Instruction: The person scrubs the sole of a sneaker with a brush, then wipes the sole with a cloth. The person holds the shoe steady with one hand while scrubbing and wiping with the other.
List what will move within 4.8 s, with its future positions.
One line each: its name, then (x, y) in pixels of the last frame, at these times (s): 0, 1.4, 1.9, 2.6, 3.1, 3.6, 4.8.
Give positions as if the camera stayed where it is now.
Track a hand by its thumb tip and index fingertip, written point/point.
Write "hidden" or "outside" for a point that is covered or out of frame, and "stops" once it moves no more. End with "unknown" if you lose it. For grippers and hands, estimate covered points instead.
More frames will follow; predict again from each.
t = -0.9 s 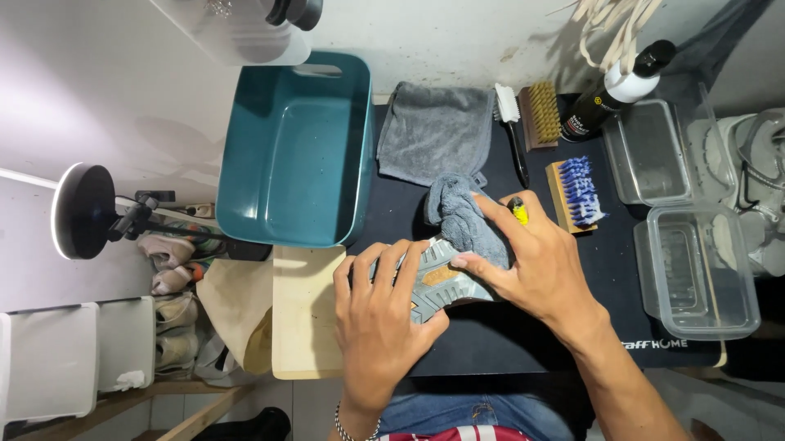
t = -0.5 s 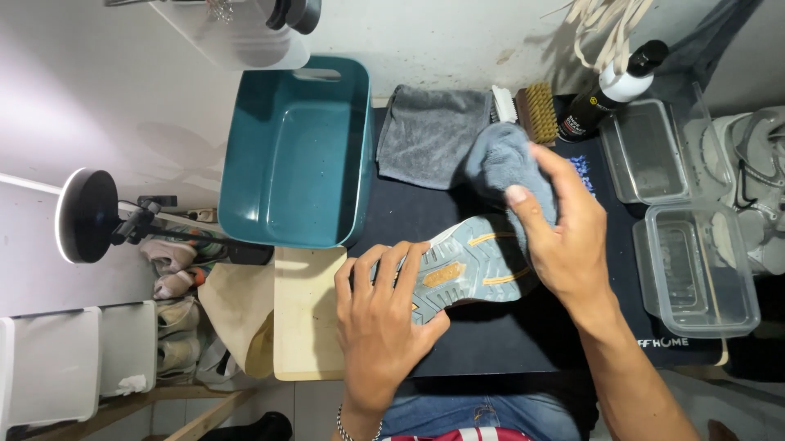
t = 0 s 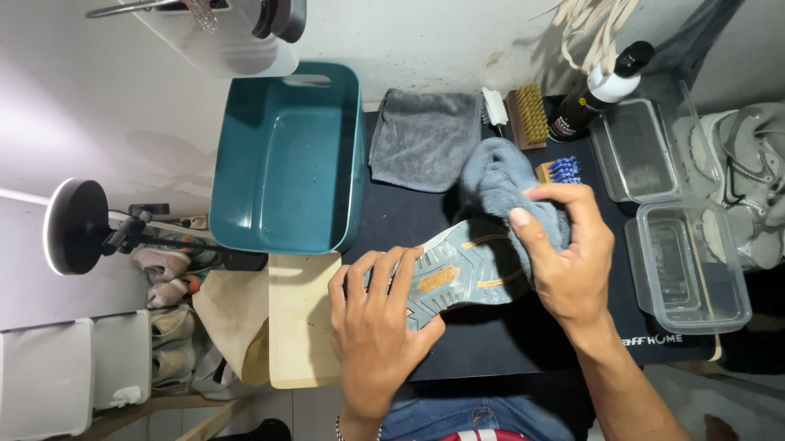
blue-grey cloth with yellow backing: (509, 194) (535, 238) (456, 226) (489, 246) (478, 258) (510, 264) (556, 247)
left hand: (424, 308)/(416, 255) (423, 304)/(416, 252) (423, 304)/(416, 252) (426, 302)/(412, 249) (440, 302)/(407, 249) (433, 308)/(412, 256) (431, 305)/(412, 261)
right hand: (522, 212)/(530, 199) (536, 263)/(550, 256) (453, 251)/(455, 239) (482, 268)/(494, 263) (460, 291)/(469, 282) (493, 297)/(500, 288) (559, 258)/(560, 247)

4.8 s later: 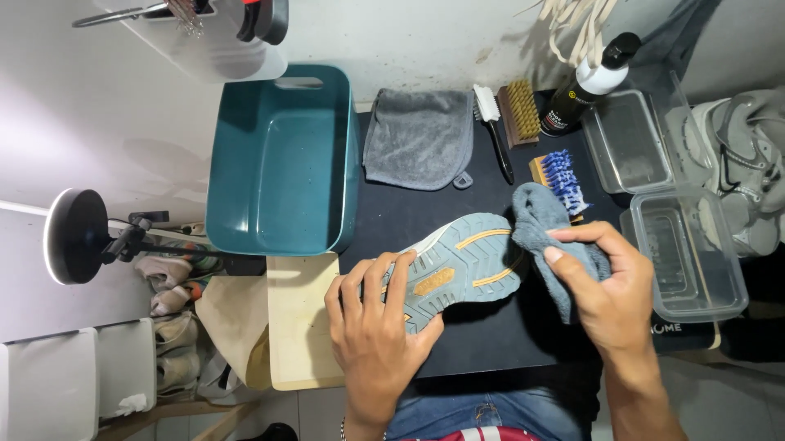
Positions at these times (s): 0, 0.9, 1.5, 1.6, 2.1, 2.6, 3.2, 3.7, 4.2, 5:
blue-grey cloth with yellow backing: (549, 239) (455, 220) (503, 239) (503, 240) (506, 262) (502, 267) (451, 223) (521, 153) (421, 138) (365, 128)
left hand: (427, 301)/(406, 258) (435, 302)/(408, 255) (430, 296)/(403, 251) (427, 297)/(403, 255) (429, 298)/(405, 255) (428, 299)/(406, 256) (427, 296)/(405, 254) (428, 297)/(403, 256) (430, 306)/(398, 263) (423, 313)/(393, 268)
right hand: (553, 250)/(554, 239) (449, 253)/(447, 240) (487, 267)/(490, 259) (489, 269)/(489, 264) (496, 294)/(498, 281) (499, 297)/(499, 286) (446, 248)/(445, 236) (530, 150)/(544, 95) (441, 132)/(440, 71) (370, 114)/(364, 65)

